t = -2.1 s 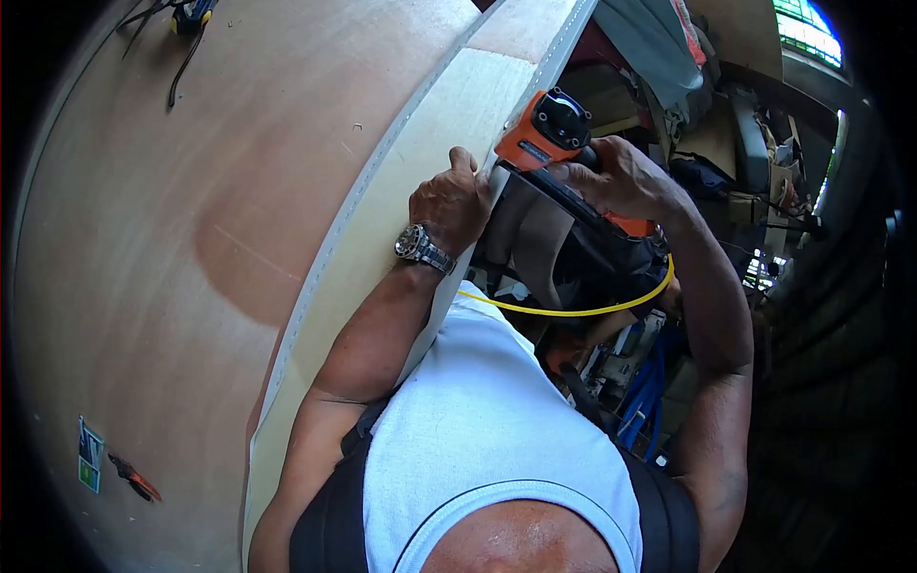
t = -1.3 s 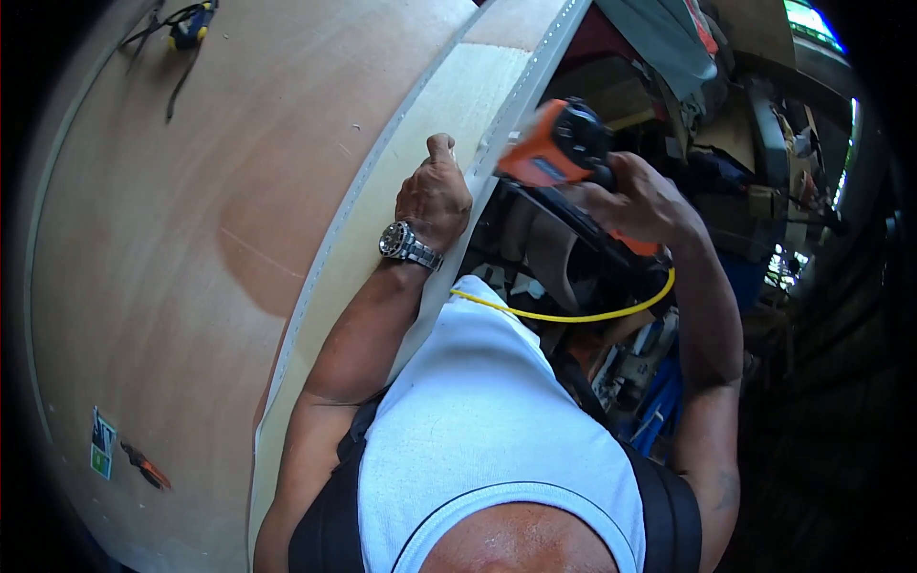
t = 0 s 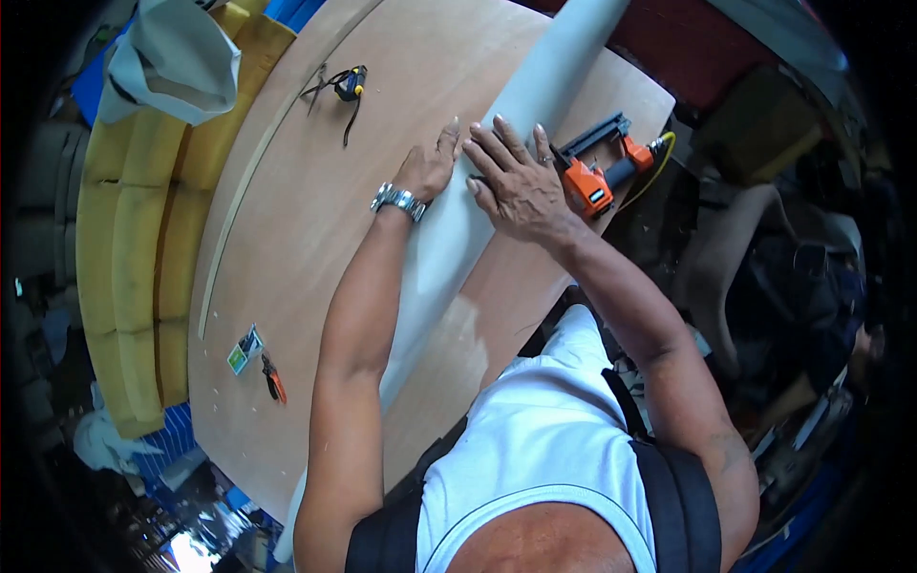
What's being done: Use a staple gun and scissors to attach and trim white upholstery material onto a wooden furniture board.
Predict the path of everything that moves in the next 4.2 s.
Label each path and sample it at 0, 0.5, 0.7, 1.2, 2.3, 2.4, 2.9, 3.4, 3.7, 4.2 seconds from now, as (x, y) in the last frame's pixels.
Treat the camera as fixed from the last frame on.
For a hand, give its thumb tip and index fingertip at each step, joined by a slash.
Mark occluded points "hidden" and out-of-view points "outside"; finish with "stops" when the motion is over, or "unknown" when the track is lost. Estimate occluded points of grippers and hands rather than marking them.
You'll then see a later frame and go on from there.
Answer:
orange pneumatic staple gun: (602, 166) (602, 166) (602, 166) (602, 166) (602, 166) (602, 166) (590, 172) (638, 196) (669, 219) (606, 180)
long wooden board with white upholstery: (461, 222) (474, 229) (476, 223) (480, 239) (475, 215) (481, 206) (501, 187) (521, 197) (522, 200) (507, 213)
left hand: (457, 132)/(454, 148) (474, 176)/(482, 177) (477, 168)/(493, 175) (481, 168)/(494, 177) (462, 177)/(473, 174) (455, 181)/(464, 173) (458, 196)/(459, 217) (513, 196)/(502, 220) (551, 216)/(533, 235) (559, 213)/(546, 223)
right hand: (473, 183)/(470, 142) (527, 209)/(539, 199) (524, 194)/(536, 190) (493, 214)/(538, 201) (518, 82)/(514, 65) (509, 82)/(512, 64) (606, 194)/(600, 169) (648, 221)/(657, 209) (679, 229)/(672, 248) (581, 185)/(637, 211)

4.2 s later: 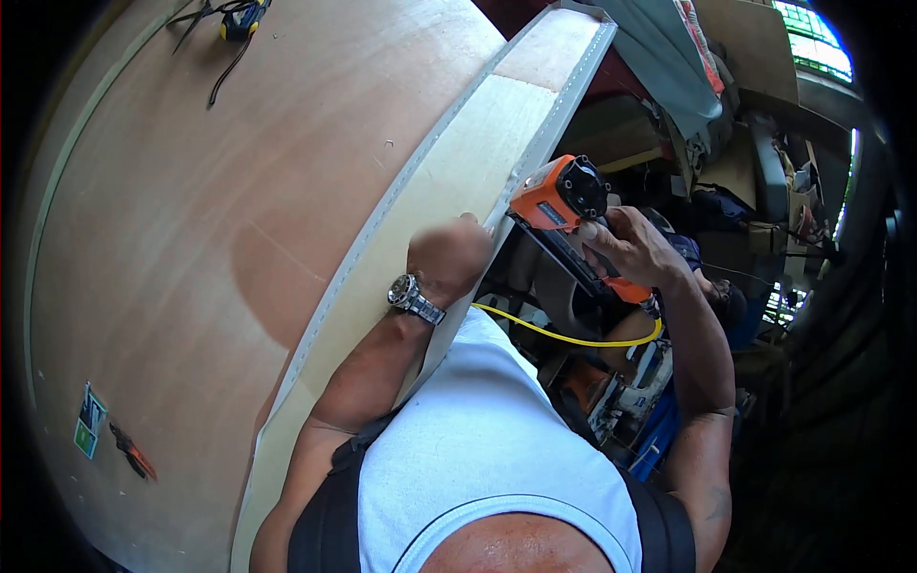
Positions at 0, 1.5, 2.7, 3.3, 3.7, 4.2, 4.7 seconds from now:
orange pneumatic staple gun: (573, 219) (532, 236) (499, 195) stops
long wooden board with white upholstery: (423, 222) (406, 191) (370, 250) (361, 259) (397, 265) (378, 266) (396, 256)
left hand: (489, 230)/(467, 236) (383, 160)/(366, 160) (364, 210)/(329, 219) (375, 231)/(371, 226) (406, 278)/(385, 269) (374, 257)/(350, 257) (372, 255)/(367, 253)
right hand: (577, 232)/(588, 247) (541, 263)/(531, 230) (448, 223)/(460, 198) (406, 223)/(407, 208) (437, 239)/(423, 216) (417, 250)/(432, 214) (391, 232)/(376, 225)

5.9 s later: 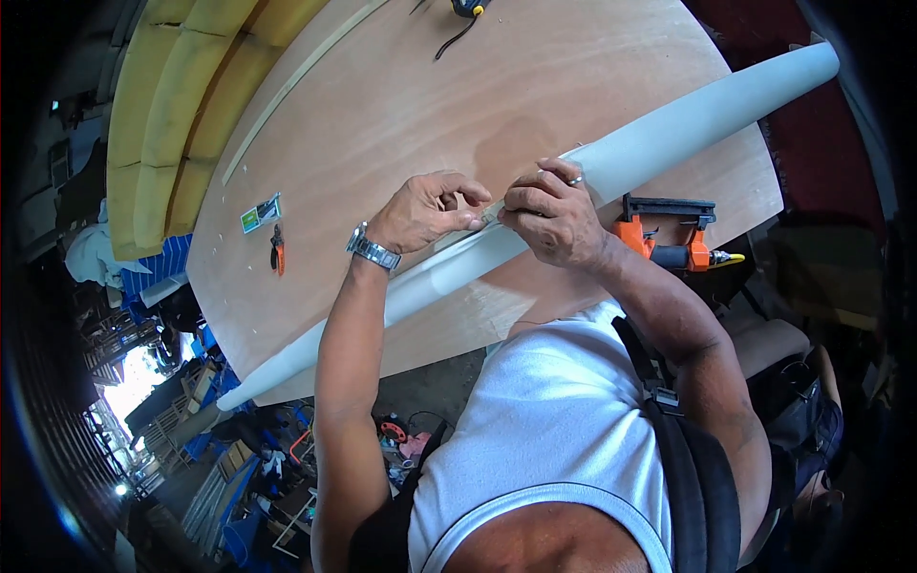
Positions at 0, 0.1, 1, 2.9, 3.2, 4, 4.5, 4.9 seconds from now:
long wooden board with white upholstery: (502, 236) (502, 237) (506, 234) (525, 228) (527, 234) (525, 194) stops
left hand: (479, 225)/(487, 202) (481, 228)/(492, 205) (474, 144)/(483, 153) (516, 184)/(518, 209) (526, 184)/(536, 206) (518, 164)/(539, 157) (511, 158)/(536, 143) (506, 165)/(527, 150)
right hand: (518, 226)/(507, 219) (517, 227)/(506, 219) (521, 232)/(510, 225) (545, 226)/(589, 228) (444, 254)/(503, 239) (587, 208)/(608, 188) (444, 221)/(500, 183) (554, 176)/(578, 128)

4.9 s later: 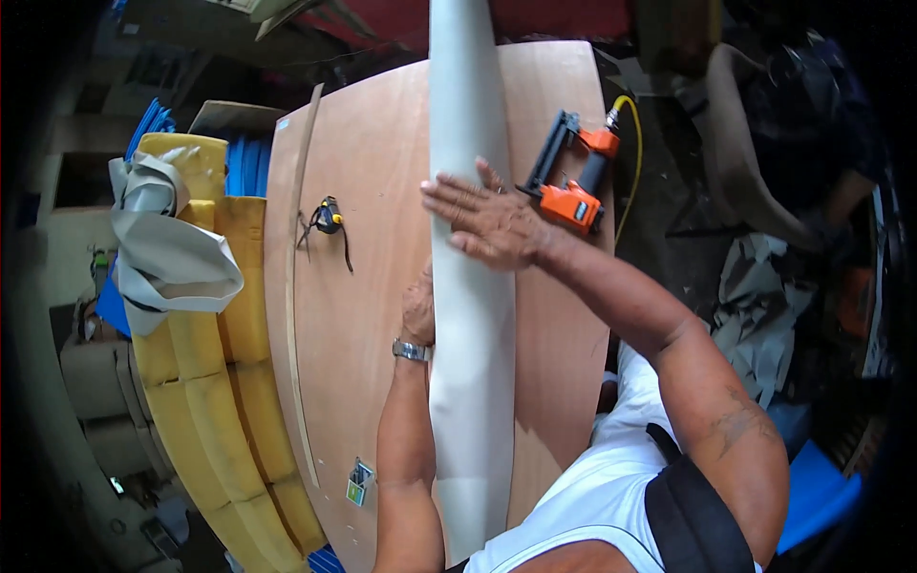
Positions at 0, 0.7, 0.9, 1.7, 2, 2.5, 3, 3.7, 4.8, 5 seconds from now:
orange pneumatic staple gun: (573, 173) (573, 173) (573, 173) (605, 192) (519, 205) (464, 237) (467, 232) (473, 262) (570, 198) (571, 186)
long wooden board with white upholstery: (473, 272) (472, 266) (463, 264) (508, 270) (504, 268) (504, 289) (499, 294) (500, 299) (464, 238) (462, 230)
left hand: (442, 275)/(443, 253) (426, 305)/(440, 300) (414, 308)/(427, 298) (489, 251)/(500, 274) (499, 242)/(506, 269) (517, 240)/(516, 244) (514, 247)/(511, 244) (517, 258)/(500, 236) (421, 272)/(420, 278) (421, 281)/(421, 289)
right hand: (452, 238)/(426, 199) (445, 172)/(426, 137) (508, 329)/(472, 319) (622, 210)/(631, 192) (526, 219)/(573, 211) (417, 255)/(525, 225) (426, 266)/(524, 222) (428, 295)/(530, 260) (595, 207)/(565, 216) (552, 222)/(518, 214)

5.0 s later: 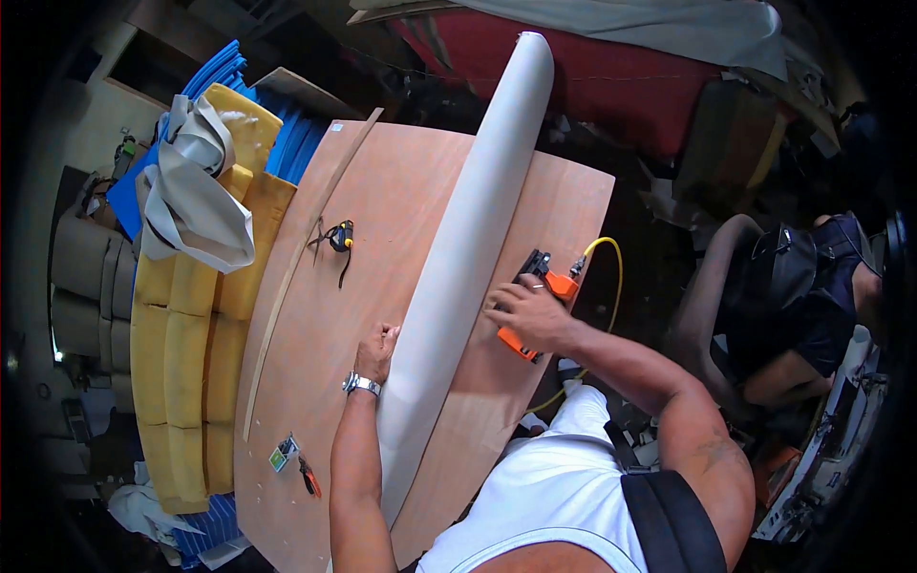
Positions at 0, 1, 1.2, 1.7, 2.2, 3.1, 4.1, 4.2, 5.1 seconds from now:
orange pneumatic staple gun: (536, 298) (536, 298) (536, 298) (536, 298) (536, 298) (536, 298) (536, 298) (536, 298) (585, 383)
long wooden board with white upholstery: (441, 301) (417, 377) (424, 369) (449, 374) (439, 381) (430, 371) (434, 362) (442, 347) (461, 365)
left hand: (395, 328)/(393, 332) (388, 358)/(391, 371) (392, 356)/(404, 370) (411, 371)/(422, 387) (412, 369)/(427, 376) (413, 342)/(419, 324) (407, 346)/(423, 341) (407, 352)/(424, 348) (459, 381)/(452, 396)
right hand: (510, 327)/(486, 311) (485, 363)/(494, 349) (485, 351)/(498, 336) (481, 356)/(481, 340) (452, 366)/(482, 331) (403, 419)/(412, 390) (438, 445)/(418, 425) (501, 404)/(477, 391) (598, 409)/(608, 383)

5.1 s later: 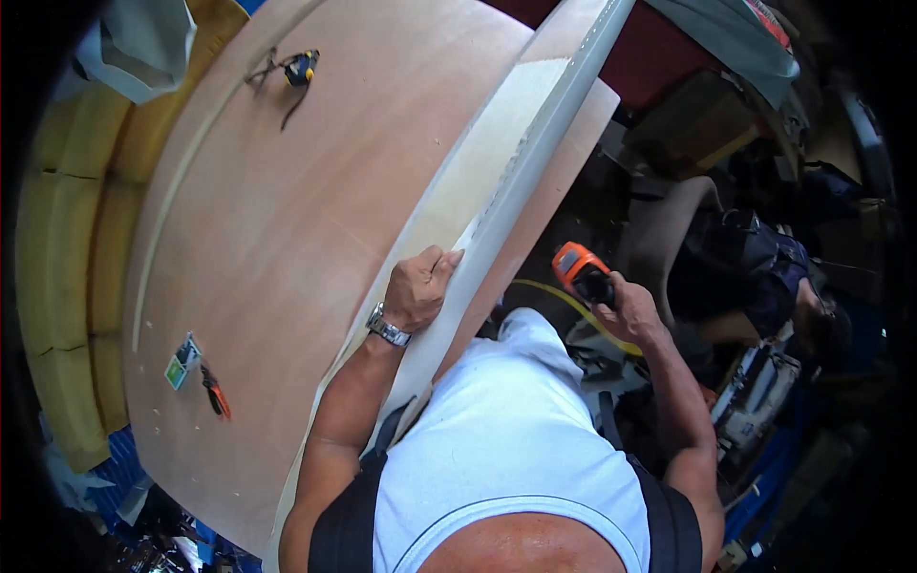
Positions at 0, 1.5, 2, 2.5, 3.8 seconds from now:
orange pneumatic staple gun: (587, 278) (493, 273) (483, 298) (578, 269) (540, 203)
long wooden board with white upholstery: (458, 236) (435, 260) (433, 252) (406, 238) (369, 283)
left hand: (456, 256)/(437, 276) (475, 259)/(466, 250) (461, 261)/(455, 238) (384, 205)/(378, 209) (314, 292)/(308, 303)
right hand: (593, 308)/(601, 284) (503, 294)/(552, 298) (493, 330)/(545, 328) (602, 304)/(589, 258) (451, 256)/(463, 234)

